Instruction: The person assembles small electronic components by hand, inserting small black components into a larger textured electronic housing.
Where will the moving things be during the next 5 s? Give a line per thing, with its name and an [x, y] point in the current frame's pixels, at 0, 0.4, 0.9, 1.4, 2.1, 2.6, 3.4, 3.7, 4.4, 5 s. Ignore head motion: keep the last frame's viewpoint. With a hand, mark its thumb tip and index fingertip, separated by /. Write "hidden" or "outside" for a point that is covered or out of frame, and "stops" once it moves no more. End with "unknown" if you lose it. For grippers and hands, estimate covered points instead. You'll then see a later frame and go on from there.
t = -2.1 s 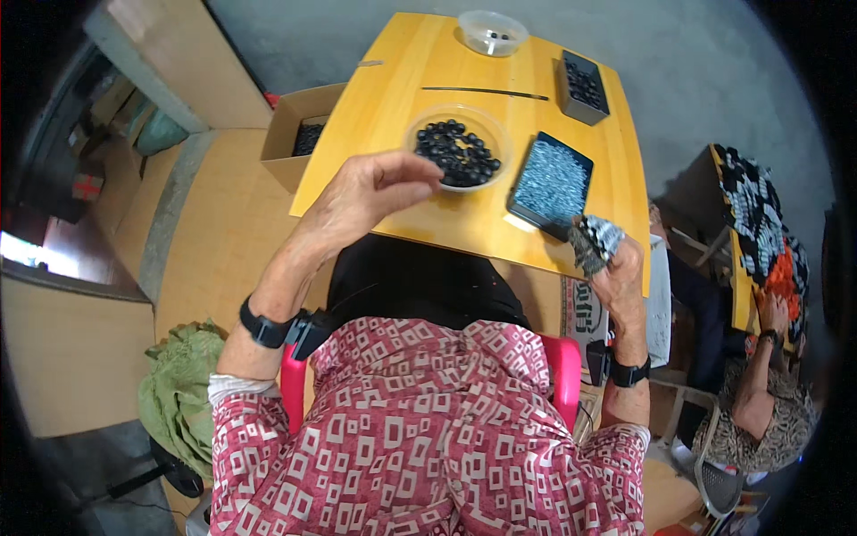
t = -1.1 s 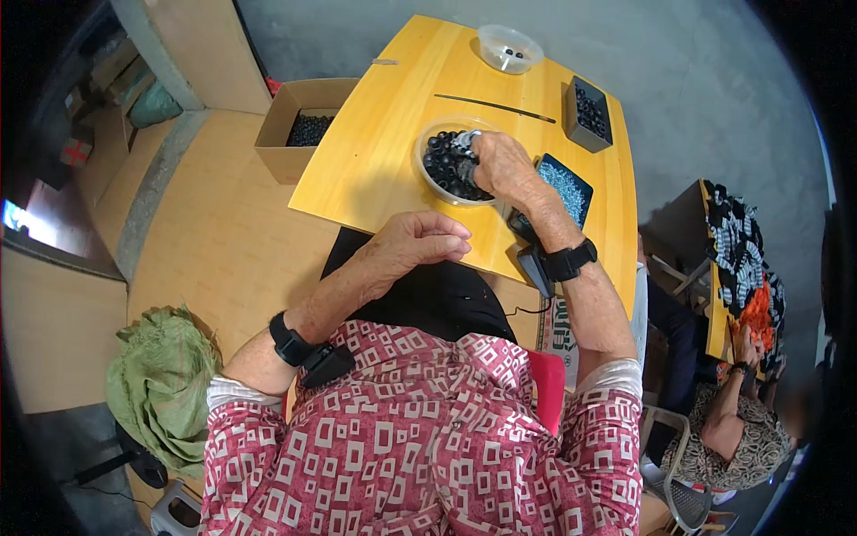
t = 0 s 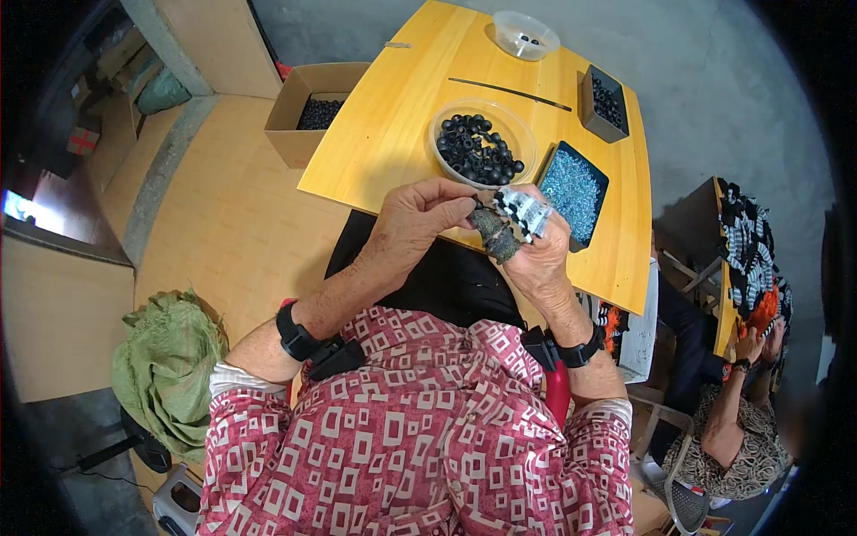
round black plastic cap: [478, 201] [477, 201] [475, 205] [472, 210] [468, 212] stops
left hand: [470, 203]/[476, 194] [466, 206]/[469, 198] [465, 212]/[468, 203] [464, 212]/[467, 200] [455, 208]/[462, 200] [458, 212]/[464, 203] stops
right hand: [481, 221]/[490, 207] [478, 223]/[486, 206] [482, 227]/[486, 213] [478, 229]/[483, 213] [597, 199]/[591, 187] [584, 197]/[575, 182] [591, 188]/[590, 178] [579, 208]/[570, 197] [576, 201]/[574, 192] [579, 200]/[576, 191]

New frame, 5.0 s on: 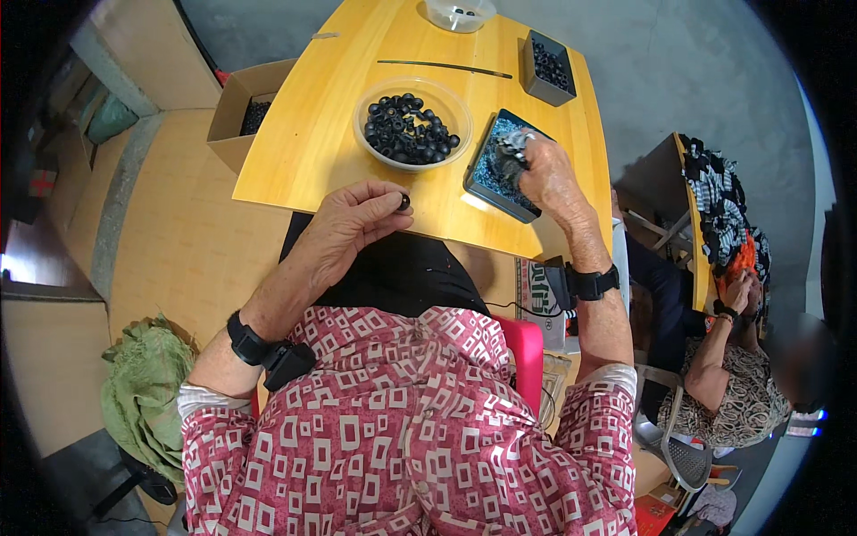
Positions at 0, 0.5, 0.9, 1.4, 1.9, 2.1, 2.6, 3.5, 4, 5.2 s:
round black plastic cap: [405, 202] [404, 202] [405, 203] [404, 202] [405, 204] [405, 202] [405, 203] [428, 220] stops
tiny metal spring: hidden hidden hidden hidden hidden hidden hidden [486, 190] [457, 215] hidden
right hand: [528, 168]/[524, 159] [533, 163]/[521, 146] [543, 150]/[541, 135] [540, 156]/[536, 144] [524, 163]/[528, 160] [524, 166]/[524, 160] [532, 154]/[528, 136] [498, 209]/[502, 179] [472, 239]/[486, 188] [463, 248]/[460, 222]

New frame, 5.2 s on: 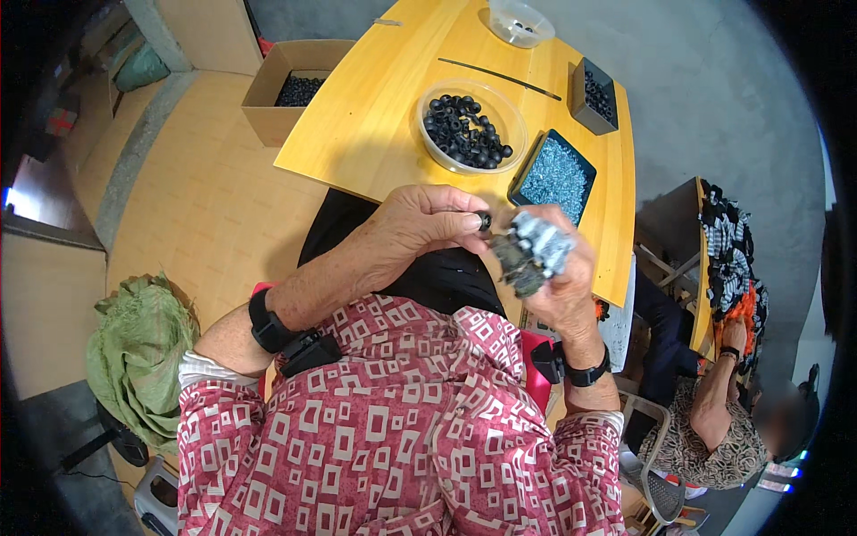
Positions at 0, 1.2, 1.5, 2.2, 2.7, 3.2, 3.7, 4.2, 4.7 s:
round black plastic cap: [483, 220] [450, 179] [446, 169] [456, 181] [463, 186] [464, 190] stops
small black plastic insert: hidden hidden [483, 137] [479, 183] [482, 189] [482, 193] [489, 200] stops
left hand: [474, 219]/[486, 215] [437, 178]/[449, 175] [434, 168]/[448, 162] [445, 180]/[457, 171] [448, 184]/[462, 177] [450, 188]/[464, 177] [455, 193]/[469, 184] stops
right hand: [509, 254]/[513, 229] [495, 128]/[489, 123] [489, 158]/[486, 142] [480, 206]/[487, 188] [486, 213]/[494, 192] [487, 215]/[495, 191] [490, 217]/[503, 197] [486, 223]/[499, 201] [487, 223]/[500, 202]

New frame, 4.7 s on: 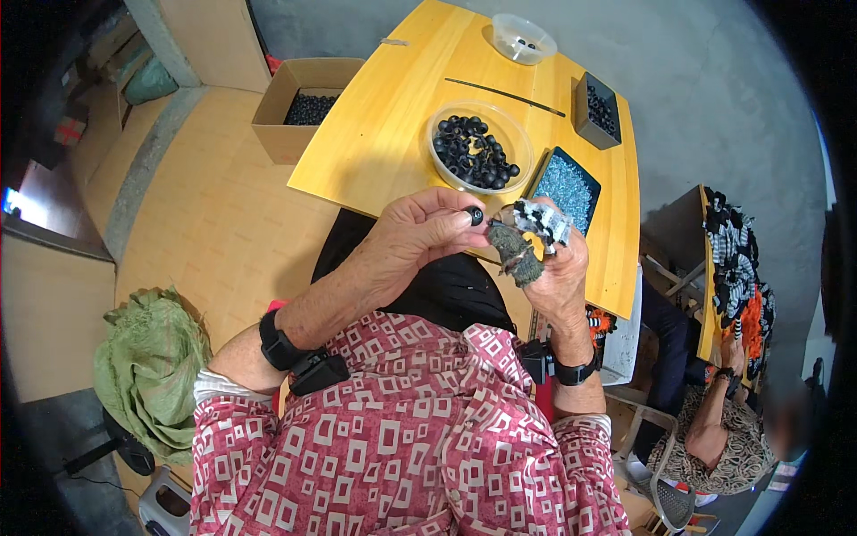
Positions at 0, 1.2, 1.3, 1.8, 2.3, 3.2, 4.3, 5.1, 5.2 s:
round black plastic cap: [474, 216] [480, 226] [480, 225] [481, 226] [480, 231] [484, 230] [495, 243] stops
left hand: [465, 215]/[476, 209] [470, 229]/[481, 218] [470, 228]/[482, 218] [470, 226]/[481, 218] [475, 236]/[481, 225] [476, 238]/[485, 229] [483, 237]/[491, 239] stops

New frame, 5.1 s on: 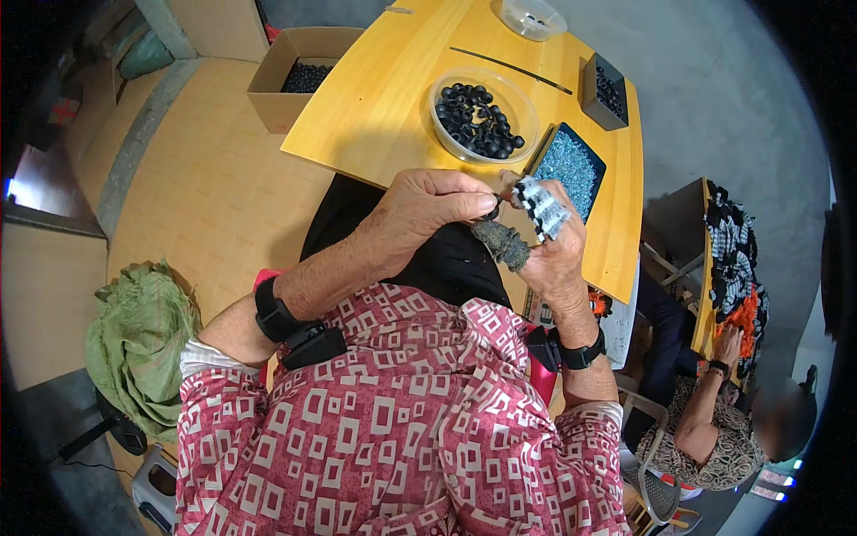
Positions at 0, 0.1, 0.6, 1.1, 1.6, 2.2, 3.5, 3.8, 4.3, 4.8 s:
round black plastic cap: [493, 209] [493, 209] [504, 219] [510, 226] [516, 223] [523, 219] [522, 228] [517, 232] hidden hidden
left hand: [486, 206]/[494, 208] [486, 204]/[494, 205] [491, 220]/[497, 210] [497, 209]/[500, 185] [510, 165]/[538, 178] [515, 215]/[520, 221] [511, 232]/[513, 234] [509, 234]/[507, 240] [539, 157]/[566, 184] [542, 159]/[569, 184]
right hand: [491, 224]/[508, 196] [491, 224]/[505, 199] [504, 242]/[521, 219] [515, 258]/[537, 240] [475, 238]/[492, 214] [509, 232]/[536, 216] [524, 242]/[536, 220] [522, 251]/[531, 231] [497, 237]/[520, 220] [494, 244]/[515, 224]

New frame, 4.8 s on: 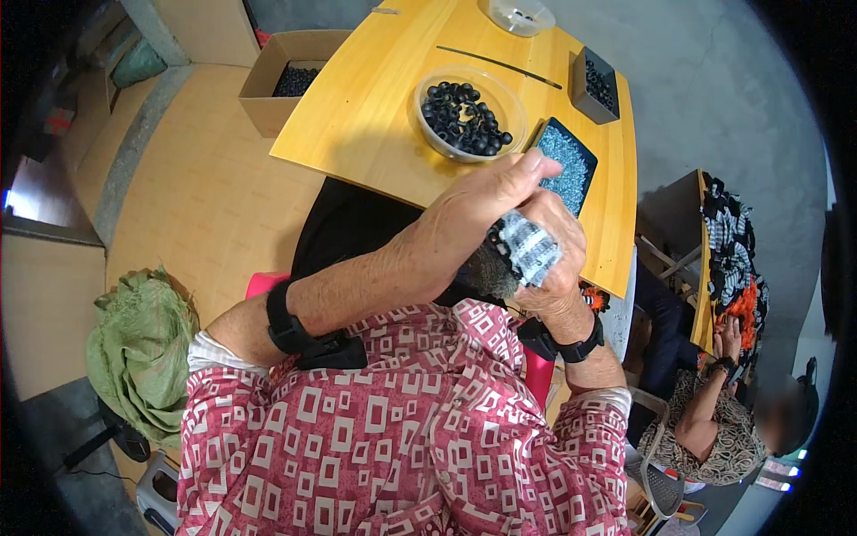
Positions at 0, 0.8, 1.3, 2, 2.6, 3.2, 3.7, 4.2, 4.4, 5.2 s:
round black plastic cap: hidden [544, 221] [536, 214] [379, 10] hidden hidden hidden hidden hidden hidden
round black plastic cap: hidden hidden hidden hidden hidden hidden hidden [478, 150] [494, 170] [483, 194]
left hand: [526, 156]/[556, 180] [521, 201]/[531, 187] [520, 212]/[527, 186] [362, 24]/outside [348, 69]/[354, 60] [428, 159]/[437, 158] [432, 159]/[441, 157] [463, 146]/[467, 136] [477, 157]/[483, 151] [476, 200]/[479, 183]
right hand: [481, 243]/[502, 223] [522, 219]/[547, 207] [528, 227]/[546, 214] [563, 205]/[575, 204] [564, 217]/[572, 203] [531, 125]/[526, 119] [483, 119]/[477, 111] [483, 174]/[492, 152] [495, 189]/[508, 165] [496, 218]/[501, 205]

